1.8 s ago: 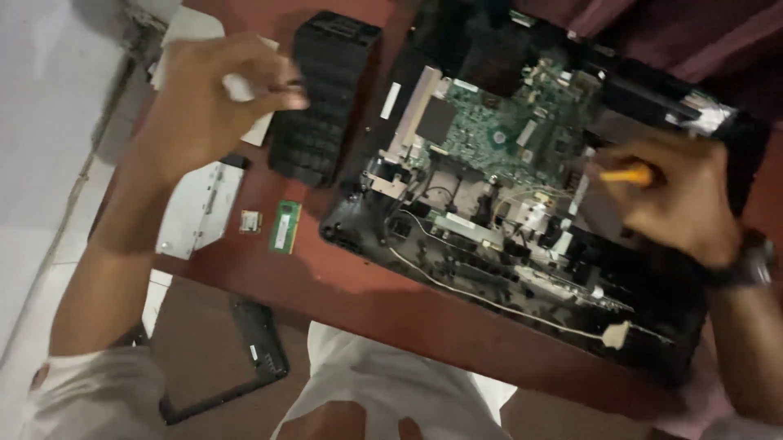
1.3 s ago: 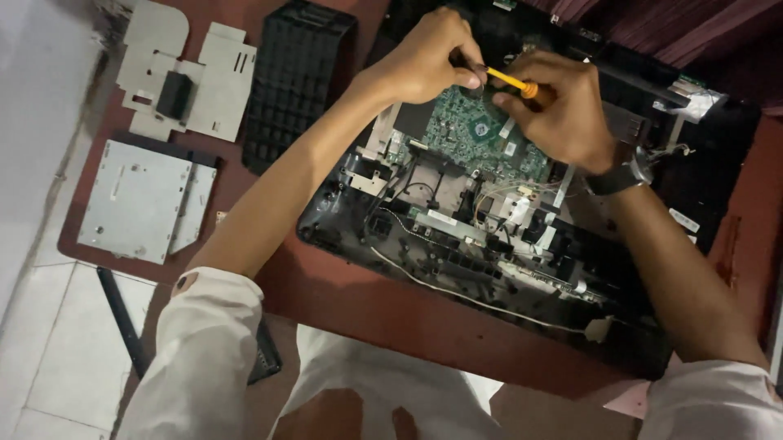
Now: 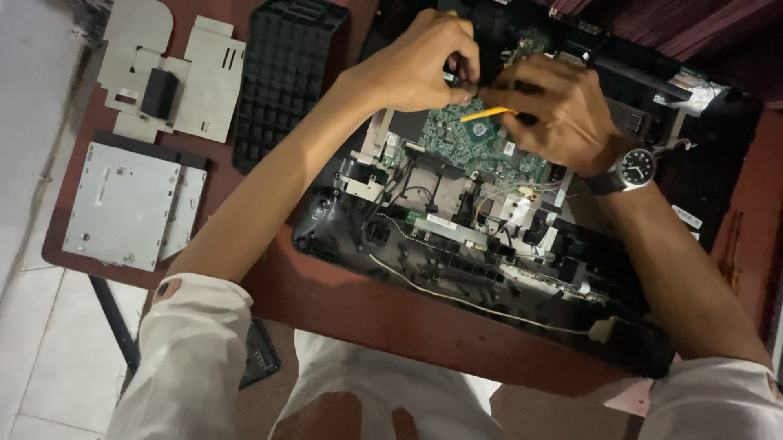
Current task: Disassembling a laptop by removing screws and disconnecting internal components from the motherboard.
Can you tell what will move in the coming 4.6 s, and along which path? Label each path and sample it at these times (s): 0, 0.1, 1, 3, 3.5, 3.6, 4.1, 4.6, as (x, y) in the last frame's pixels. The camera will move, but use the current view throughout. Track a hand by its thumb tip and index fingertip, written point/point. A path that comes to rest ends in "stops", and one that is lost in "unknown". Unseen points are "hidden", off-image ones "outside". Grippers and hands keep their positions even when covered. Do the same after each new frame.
yellow screwdriver with red cap: (499, 111) (495, 114) (498, 116) hidden (551, 204) (580, 219) (657, 290) (554, 124)
metal shield plate with black pad: (169, 81) (169, 81) (169, 81) (166, 68) (162, 1) (283, 18) (505, 100) (498, 102)
left hand: (470, 98)/(467, 87) (469, 102)/(463, 91) (470, 95)/(465, 86) (165, 83)/(132, 83) (158, 9)/(118, 12) (274, 48)/(250, 49) (510, 126)/(481, 124) (505, 125)/(475, 127)

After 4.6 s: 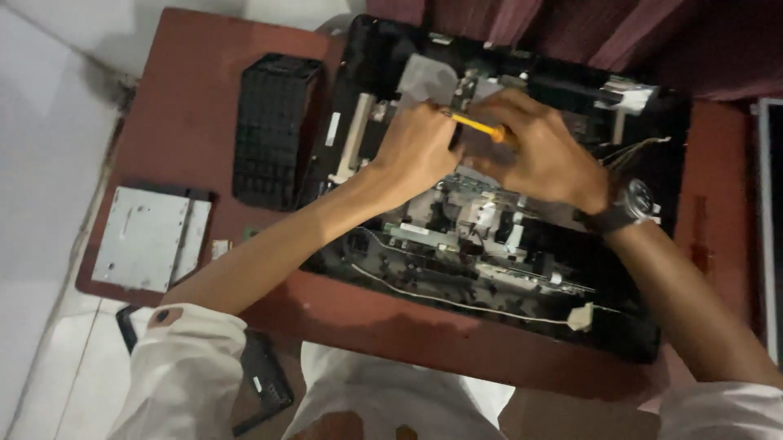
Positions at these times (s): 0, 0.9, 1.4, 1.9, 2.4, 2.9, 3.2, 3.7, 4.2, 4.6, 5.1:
yellow screwdriver with red cap: (494, 132) (461, 138) (454, 139) (455, 136) (458, 140) (460, 137) (466, 138) (562, 112) (480, 116) stops
metal shield plate with black pad: (453, 122) (419, 119) (414, 117) (417, 115) (421, 120) (422, 118) (419, 119) (441, 126) stops
left hand: (462, 141)/(438, 145) (370, 163)/(388, 112) (377, 164)/(392, 106) (398, 165)/(404, 130) (401, 172)/(404, 132) (400, 171)/(411, 129) (399, 168)/(428, 126) (397, 167)/(442, 150) stops
right hand: (469, 160)/(469, 118) (441, 162)/(432, 121) (437, 158)/(430, 127) (437, 163)/(429, 128) (439, 165)/(434, 129) (439, 164)/(437, 125) (452, 157)/(438, 113) (525, 123)/(561, 96) (466, 133)/(482, 93) (467, 133)/(480, 98) (468, 131)/(473, 98)

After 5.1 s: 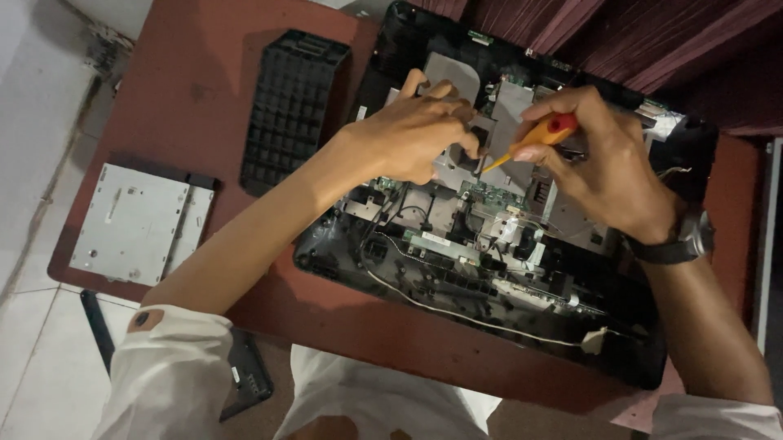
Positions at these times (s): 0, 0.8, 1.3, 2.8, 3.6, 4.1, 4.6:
yellow screwdriver with red cap: (536, 138) (510, 142) (508, 148) (514, 143) (526, 145) (504, 139) (526, 151)
left hand: (426, 169)/(469, 157) (423, 158)/(470, 153) (426, 164)/(470, 153) (425, 157)/(464, 154) stops
right hand: (521, 149)/(532, 115) (492, 140)/(566, 123) (491, 151)/(518, 134) (535, 131)/(538, 85) (535, 143)/(550, 129) (529, 140)/(512, 105) (501, 144)/(526, 134)

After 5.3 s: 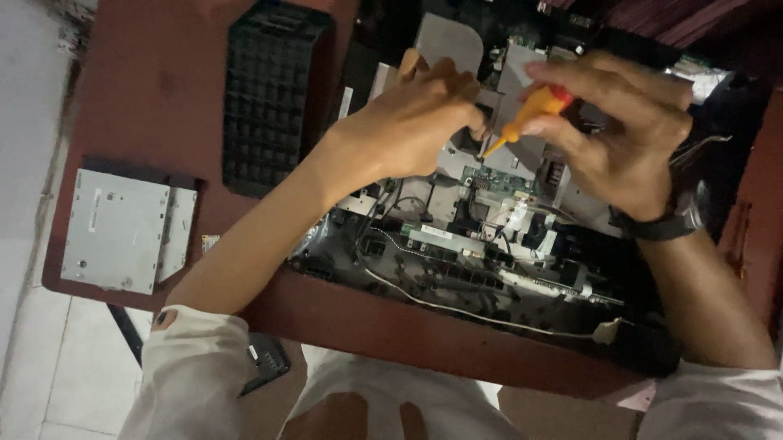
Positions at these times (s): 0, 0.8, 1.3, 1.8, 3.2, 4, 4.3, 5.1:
yellow screwdriver with red cap: (531, 114) (523, 119) (528, 125) (514, 125) (521, 124) (540, 128) (517, 131) (515, 121)
left hand: (425, 138)/(477, 134) (426, 133)/(473, 127) (430, 127)/(485, 130) (427, 123)/(482, 133) (428, 124)/(490, 133) (431, 122)/(483, 131) (433, 140)/(475, 140) (432, 163)/(459, 129)
right hand: (531, 121)/(531, 71) (557, 112)/(537, 87) (525, 122)/(557, 100) (549, 123)/(523, 87) (540, 133)/(536, 108) (518, 131)/(561, 111) (515, 155)/(517, 109) (517, 134)/(545, 83)

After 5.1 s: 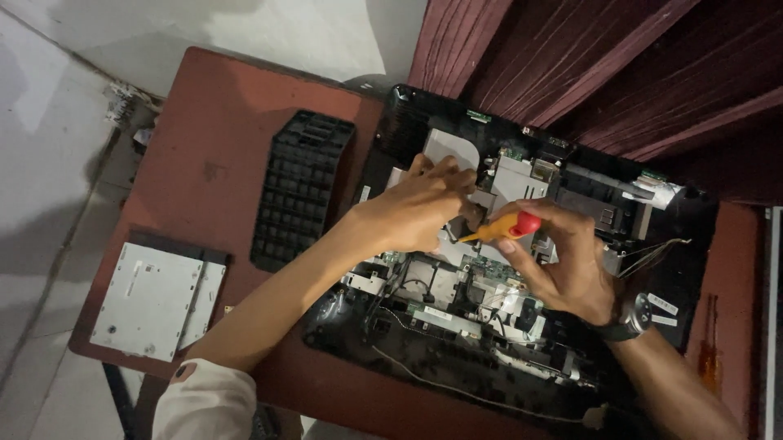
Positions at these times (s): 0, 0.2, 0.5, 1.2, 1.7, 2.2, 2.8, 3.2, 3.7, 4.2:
yellow screwdriver with red cap: (502, 229) (502, 227) (508, 227) (505, 230) (497, 237) (478, 238) (480, 235) (486, 236) (492, 233) (497, 231)
left hand: (431, 248)/(455, 221) (432, 246)/(454, 217) (435, 251)/(455, 216) (435, 252)/(457, 220) (435, 248)/(460, 225) (437, 236)/(479, 229) (443, 249)/(475, 229) (441, 236)/(473, 232) (441, 253)/(475, 202) (440, 246)/(476, 227)
right hand: (503, 238)/(524, 203) (507, 238)/(530, 205) (511, 239)/(531, 206) (515, 241)/(528, 214) (527, 250)/(522, 222) (517, 248)/(492, 226) (490, 239)/(479, 184) (482, 254)/(499, 236) (497, 249)/(489, 200) (481, 246)/(519, 226)

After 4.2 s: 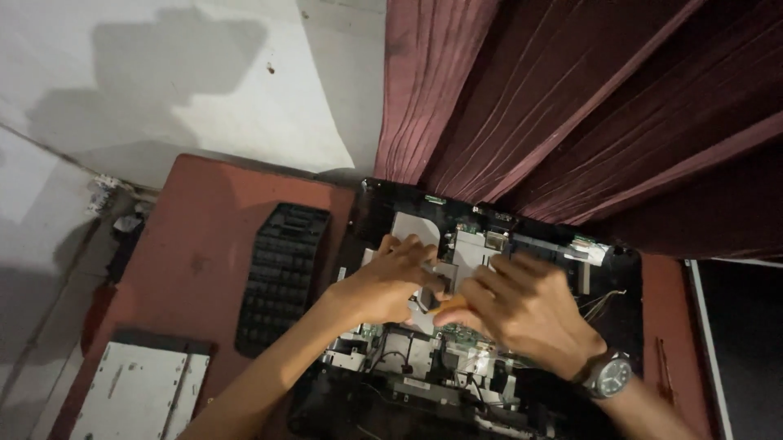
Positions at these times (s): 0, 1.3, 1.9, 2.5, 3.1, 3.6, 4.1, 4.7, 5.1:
yellow screwdriver with red cap: (453, 304) hidden hidden (468, 284) (446, 295) (447, 297) (458, 290) (471, 281) (483, 246)
left hand: (410, 317)/(440, 296) (422, 296)/(438, 298) (413, 290)/(438, 290) (421, 304)/(430, 293) (415, 306)/(428, 287) (418, 298)/(429, 290) (413, 306)/(435, 294) (415, 299)/(440, 282) (417, 277)/(430, 246)
right hand: (439, 320)/(472, 298) (445, 332)/(431, 305) (444, 313)/(442, 292) (446, 311)/(439, 273) (455, 311)/(434, 263) (432, 317)/(450, 283) (450, 328)/(439, 301) (482, 278)/(473, 274) (492, 250)/(490, 234)

